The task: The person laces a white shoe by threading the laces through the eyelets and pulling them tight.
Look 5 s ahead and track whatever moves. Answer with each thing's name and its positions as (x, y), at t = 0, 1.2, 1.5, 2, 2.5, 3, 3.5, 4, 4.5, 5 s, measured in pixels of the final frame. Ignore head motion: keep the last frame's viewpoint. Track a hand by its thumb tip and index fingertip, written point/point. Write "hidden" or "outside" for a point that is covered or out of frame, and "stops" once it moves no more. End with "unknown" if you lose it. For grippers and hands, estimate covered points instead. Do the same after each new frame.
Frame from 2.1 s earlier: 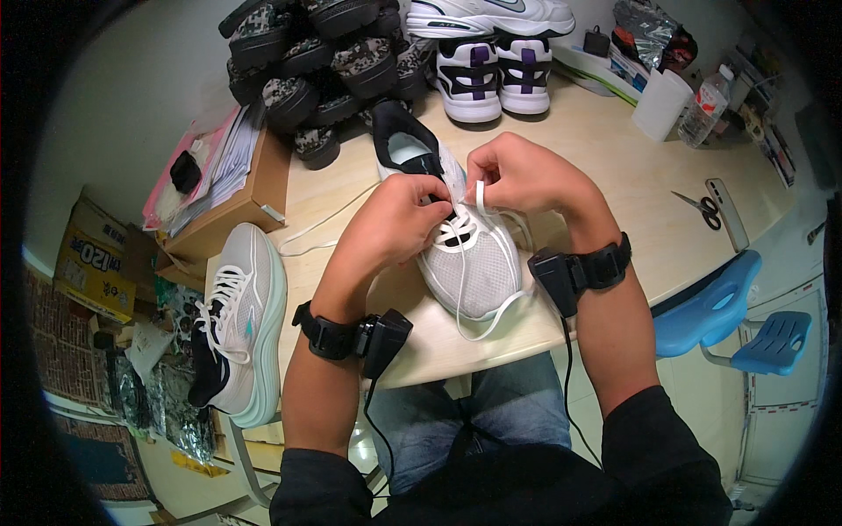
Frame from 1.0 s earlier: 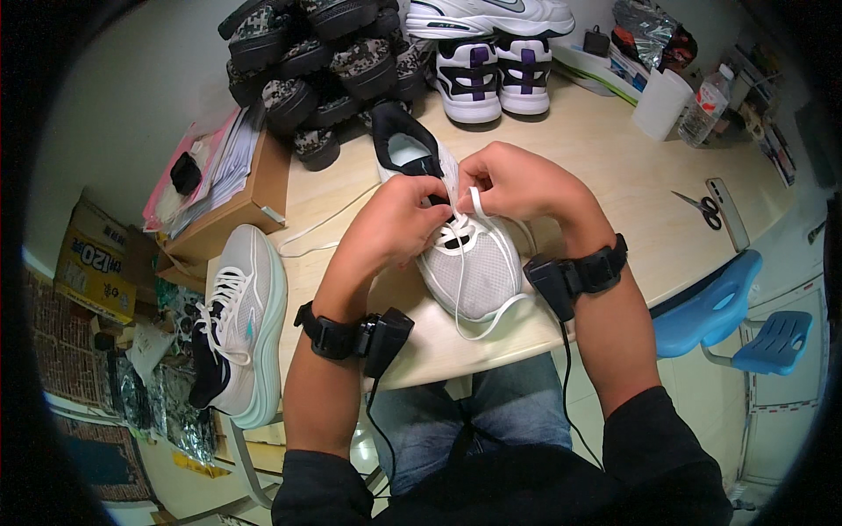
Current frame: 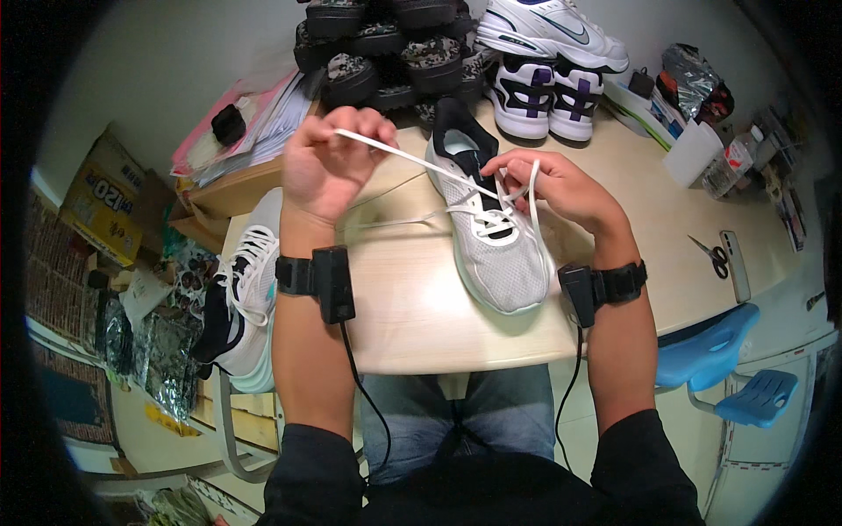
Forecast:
white shoelace: (489, 204) (487, 211) (483, 206) (482, 205) (480, 206) (479, 208) (477, 207) (472, 210) (471, 209) (490, 204)
left hand: (347, 126)/(345, 144) (463, 194)/(461, 198) (410, 199)/(405, 207) (367, 194)/(362, 195) (360, 187)/(360, 184) (441, 204)/(427, 202) (397, 211)/(383, 210) (433, 207)/(421, 209) (463, 184)/(449, 196) (396, 160)/(387, 170)
right hand: (505, 166)/(485, 178) (543, 127)/(483, 172) (540, 132)/(496, 171) (511, 173)/(503, 177) (521, 198)/(525, 198) (521, 195)/(523, 197) (518, 193)/(515, 196) (511, 207)/(476, 166) (486, 215)/(464, 212) (675, 120)/(672, 128)

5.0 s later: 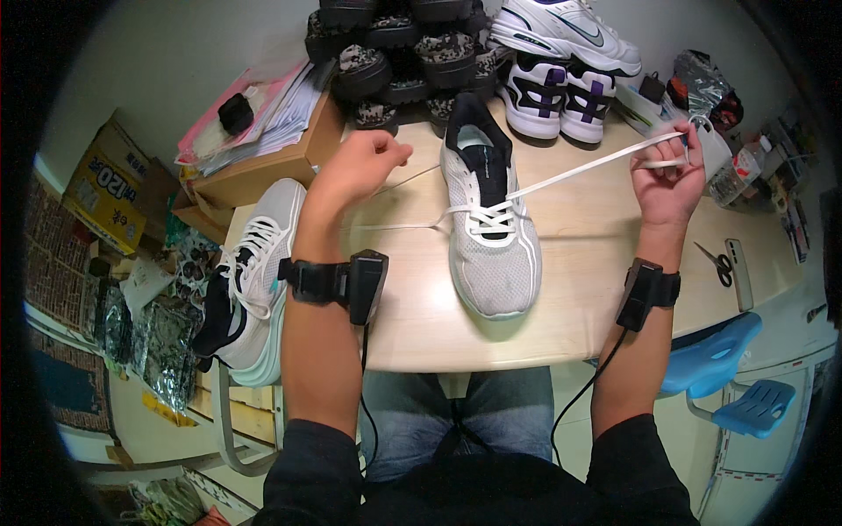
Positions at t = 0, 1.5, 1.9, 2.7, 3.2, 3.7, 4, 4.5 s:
white shoelace: (503, 203) (492, 211) (488, 214) (485, 217) (483, 218) (480, 217) stops
left hand: (409, 154)/(400, 164) (453, 188)/(453, 180) (458, 200)/(461, 195) (464, 207)/(475, 190) (457, 206)/(473, 190) (459, 202)/(470, 186) (464, 203)/(479, 183) (462, 201)/(465, 184)
right hand: (689, 128)/(686, 136) (543, 141)/(521, 153) (501, 186)/(488, 202) (498, 203)/(482, 204) (497, 208)/(478, 202) (498, 213)/(476, 204) (498, 212)/(475, 205) (482, 212)/(478, 211)

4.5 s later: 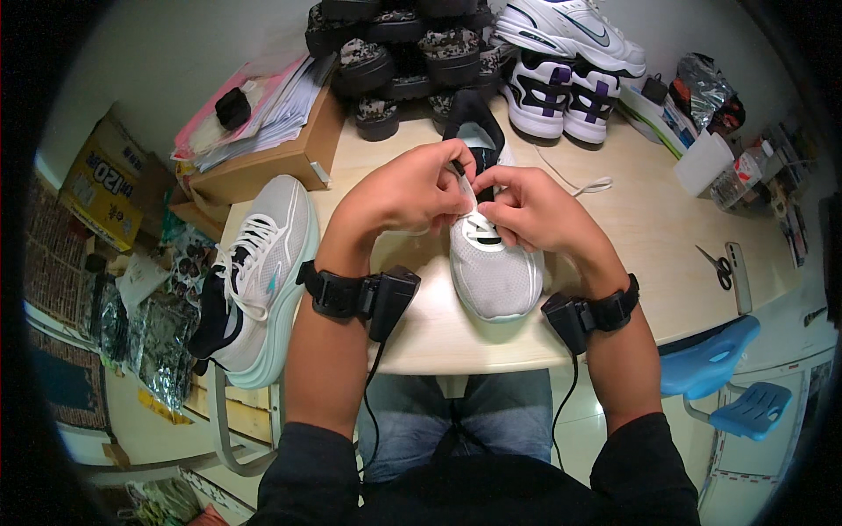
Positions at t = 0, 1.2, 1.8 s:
left hand: (466, 201)/(469, 183) (481, 180)/(468, 179) (461, 122)/(467, 174)
right hand: (486, 212)/(481, 210) (506, 206)/(494, 193) (511, 196)/(512, 197)

